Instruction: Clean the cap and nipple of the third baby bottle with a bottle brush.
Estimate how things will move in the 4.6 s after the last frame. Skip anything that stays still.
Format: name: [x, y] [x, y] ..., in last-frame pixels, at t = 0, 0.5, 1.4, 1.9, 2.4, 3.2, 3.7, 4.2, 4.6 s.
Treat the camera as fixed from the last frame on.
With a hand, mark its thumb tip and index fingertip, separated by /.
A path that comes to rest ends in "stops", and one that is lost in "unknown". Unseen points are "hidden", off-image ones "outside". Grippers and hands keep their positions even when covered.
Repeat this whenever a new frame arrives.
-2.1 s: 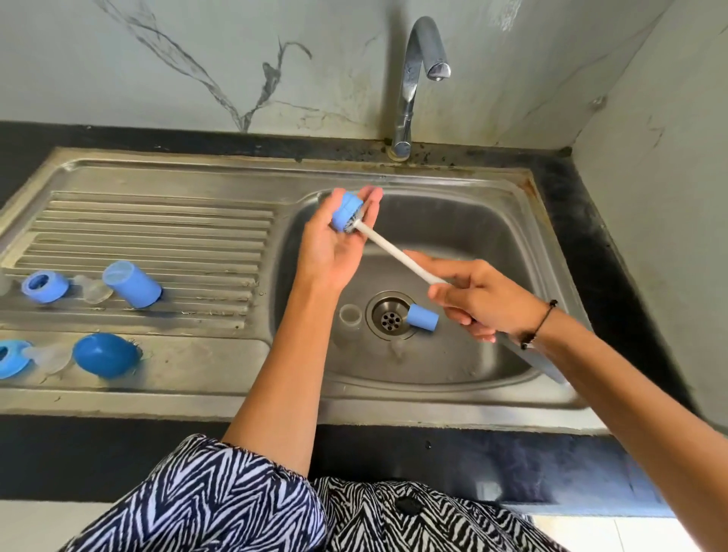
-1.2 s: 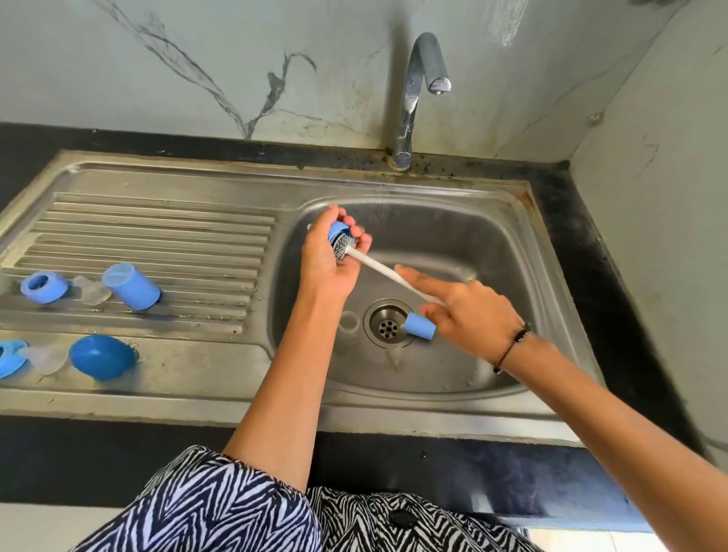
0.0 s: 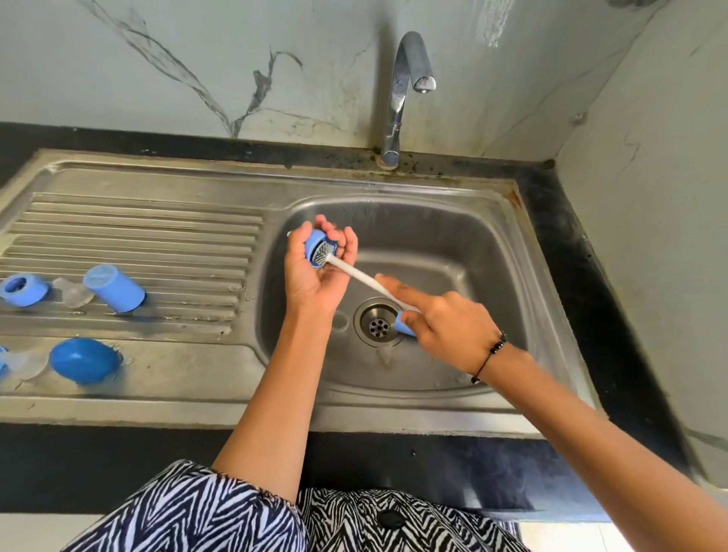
white and grey bottle brush: [404, 303] [410, 297] [418, 293] [422, 297] [460, 328] [471, 320] [463, 335] [475, 333] [482, 330]
blue bottle collar ring: [318, 246] [324, 238] [338, 244] [338, 230] [354, 271] [365, 366] [364, 368] stops
left hand: [316, 220]/[328, 220] [322, 213]/[341, 206] [325, 224]/[347, 229] [330, 212]/[346, 219] [350, 252]/[353, 270] [387, 351]/[372, 362] [380, 375]/[370, 351] [384, 339]/[383, 332] [394, 320]/[391, 313]
right hand: [402, 303]/[377, 262] [406, 302]/[384, 258] [422, 297]/[398, 255] [413, 302]/[393, 256] [448, 328]/[423, 295] [459, 320]/[442, 294] [448, 335]/[431, 311] [460, 332]/[441, 305] [467, 330]/[448, 301]

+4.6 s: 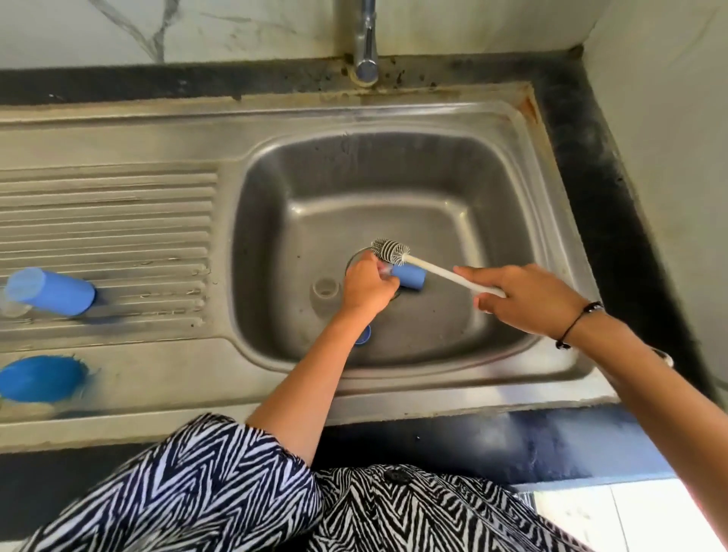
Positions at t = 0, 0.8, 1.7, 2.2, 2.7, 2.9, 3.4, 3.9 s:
white and grey bottle brush: [489, 290] [481, 298] [425, 270] [422, 258] [393, 263] [415, 251] [401, 268] [401, 274]
clear bottle nipple: hidden [331, 266] [317, 204] [309, 192] [300, 166] [296, 178] [303, 178] [303, 195]
left hand: [388, 279]/[385, 270] [333, 274]/[349, 249] [313, 191]/[328, 190] [304, 151]/[323, 176] [294, 142]/[316, 158] [301, 147]/[311, 165] [303, 154]/[319, 170] [301, 174]/[315, 187]
right hand: [472, 291]/[449, 257] [462, 290]/[424, 253] [419, 268]/[393, 236] [422, 267]/[383, 209] [394, 265]/[367, 241] [411, 278]/[385, 218] [398, 266]/[375, 236] [394, 268]/[367, 239]

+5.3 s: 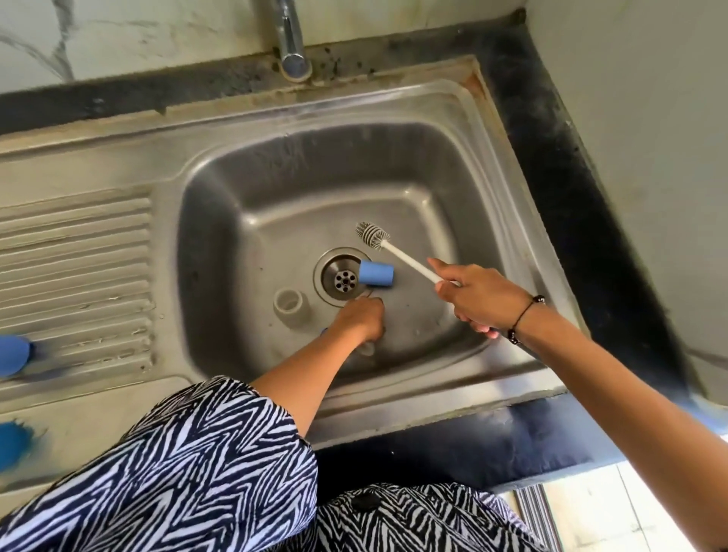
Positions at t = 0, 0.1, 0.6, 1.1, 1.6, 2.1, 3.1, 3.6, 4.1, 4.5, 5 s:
white and grey bottle brush: [444, 283] [442, 280] [446, 279] [444, 284] [417, 290] [363, 303] [327, 267] [318, 302] [334, 296] [334, 271] [340, 285]
blue bottle cap: [377, 273] [377, 273] [388, 275] [364, 266] [340, 233] [266, 187] [183, 187] [158, 190] [157, 197] [189, 186] [187, 201]
left hand: [372, 320]/[372, 309] [369, 310]/[371, 302] [371, 273]/[381, 252] [373, 254]/[367, 261] [338, 220]/[342, 230] [269, 179]/[276, 173] [194, 148]/[220, 172] [183, 153]/[200, 167] [187, 165]/[197, 170] [154, 156]/[208, 162] [190, 141]/[196, 166]
right hand: [438, 279]/[424, 254] [436, 275]/[420, 249] [439, 272]/[427, 247] [440, 281]/[426, 253] [413, 288]/[391, 257] [343, 293]/[306, 259] [338, 277]/[278, 221] [304, 304]/[249, 260] [320, 295]/[266, 249] [324, 276]/[269, 219] [326, 281]/[268, 231]

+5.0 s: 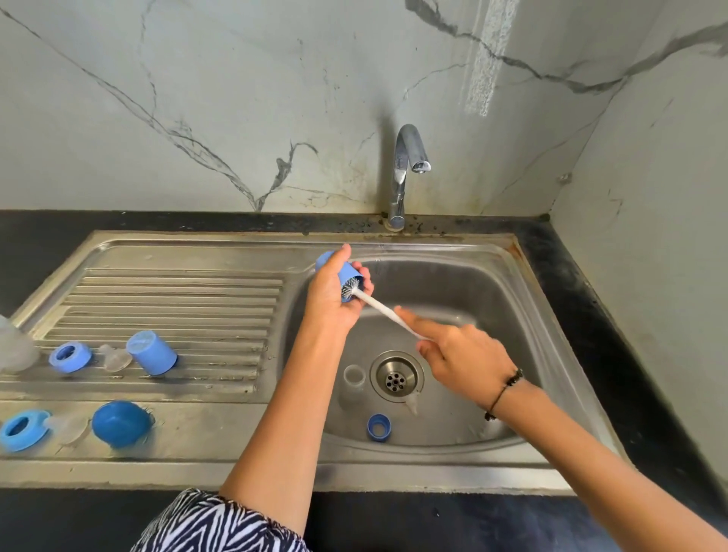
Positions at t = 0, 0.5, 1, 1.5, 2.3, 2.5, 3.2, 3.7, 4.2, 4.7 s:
white and grey bottle brush: [423, 337] [429, 349] [429, 342] [430, 342] [419, 349] [429, 348] [431, 357] [504, 353] [538, 358] [540, 370]
blue bottle cap: [341, 273] [350, 279] [351, 281] [350, 287] [344, 287] [347, 292] [353, 303] [394, 311] [432, 356] hidden
left hand: [350, 245]/[350, 257] [348, 244]/[349, 254] [349, 255]/[349, 264] [342, 262]/[344, 273] [345, 258]/[343, 268] [338, 258]/[346, 273] [347, 278]/[349, 288] [389, 295]/[391, 302] [451, 364]/[425, 340] [439, 396]/[452, 378]
right hand: [413, 334]/[388, 294] [414, 345]/[392, 307] [427, 332]/[407, 289] [434, 382]/[408, 323] [416, 338]/[396, 297] [425, 348]/[395, 303] [436, 351]/[409, 313] [498, 345]/[485, 323] [540, 351]/[530, 337] [540, 351]/[533, 336]

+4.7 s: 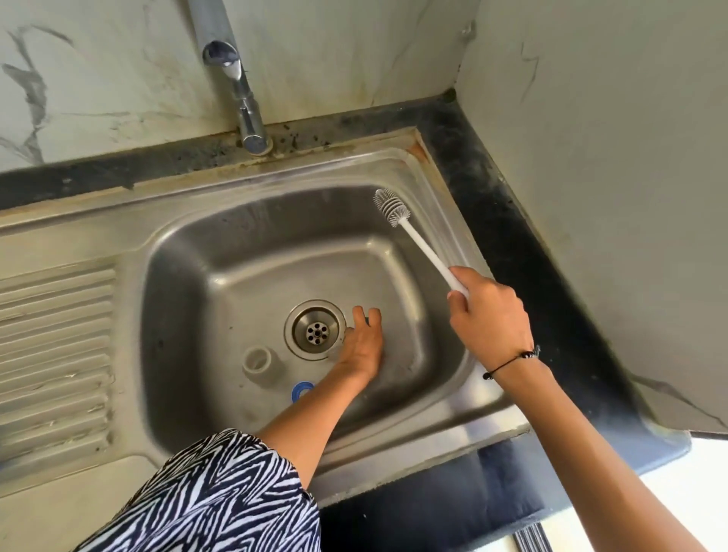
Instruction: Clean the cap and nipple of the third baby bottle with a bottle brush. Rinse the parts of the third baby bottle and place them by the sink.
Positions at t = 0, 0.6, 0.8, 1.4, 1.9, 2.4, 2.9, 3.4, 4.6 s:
white and grey bottle brush: [461, 290] [492, 260] [496, 256] stops
small clear baby bottle: [262, 365] [262, 365] [262, 365] [262, 365] [273, 313] [286, 255] [289, 228] [301, 234] [256, 188]
chrome faucet handle: [254, 134] [254, 134] [254, 134] [254, 134] [254, 134] [253, 137] [258, 137] [227, 140] [236, 144]
left hand: [362, 344]/[373, 319] [372, 350]/[384, 321] [377, 350]/[381, 319] [322, 326]/[313, 301] [266, 365]/[255, 339] [290, 253]/[271, 237] [289, 219]/[273, 206] [306, 222]/[291, 207] [274, 169]/[277, 192]
right hand: [457, 288]/[448, 268] [497, 270]/[499, 234] [497, 265]/[504, 230] [413, 261]/[421, 223] [306, 309]/[299, 299] [246, 138]/[270, 143] [248, 110]/[266, 132] [213, 139]/[231, 134] [262, 206]/[268, 173]

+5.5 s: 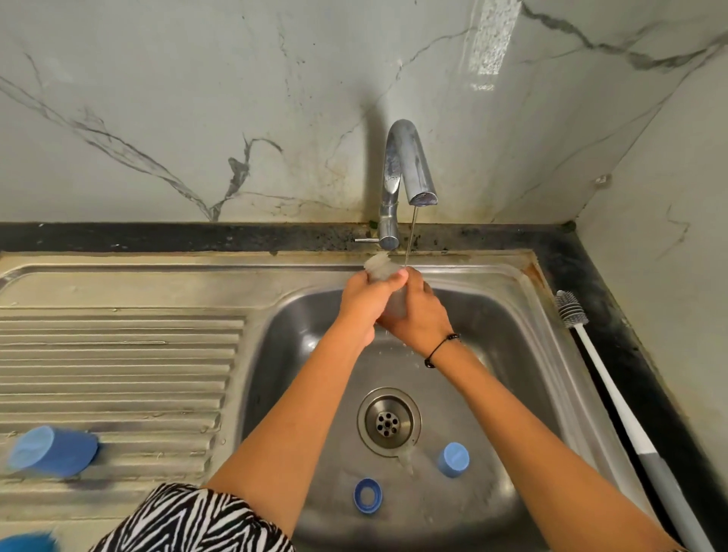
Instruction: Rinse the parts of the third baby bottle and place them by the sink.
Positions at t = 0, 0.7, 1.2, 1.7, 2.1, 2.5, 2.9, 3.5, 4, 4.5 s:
small clear baby bottle: [388, 282] [404, 295] [399, 310] [402, 308] [390, 323] [400, 302] [394, 299] [393, 296] [390, 318] [398, 303]
left hand: [405, 270]/[396, 272] [414, 303]/[403, 273] [402, 310]/[395, 281] [390, 318]/[389, 291] [374, 325]/[374, 300] [376, 318]/[376, 292] [374, 315]/[367, 289] [370, 316]/[362, 296] [370, 322]/[368, 303] [374, 321]/[370, 302]
right hand: [372, 310]/[398, 269] [387, 316]/[406, 290] [385, 327]/[396, 290] [387, 326]/[397, 288] [374, 326]/[398, 293] [386, 313]/[412, 283] [377, 314]/[403, 283] [377, 313]/[402, 278] [378, 321]/[401, 287] [384, 309]/[409, 285]

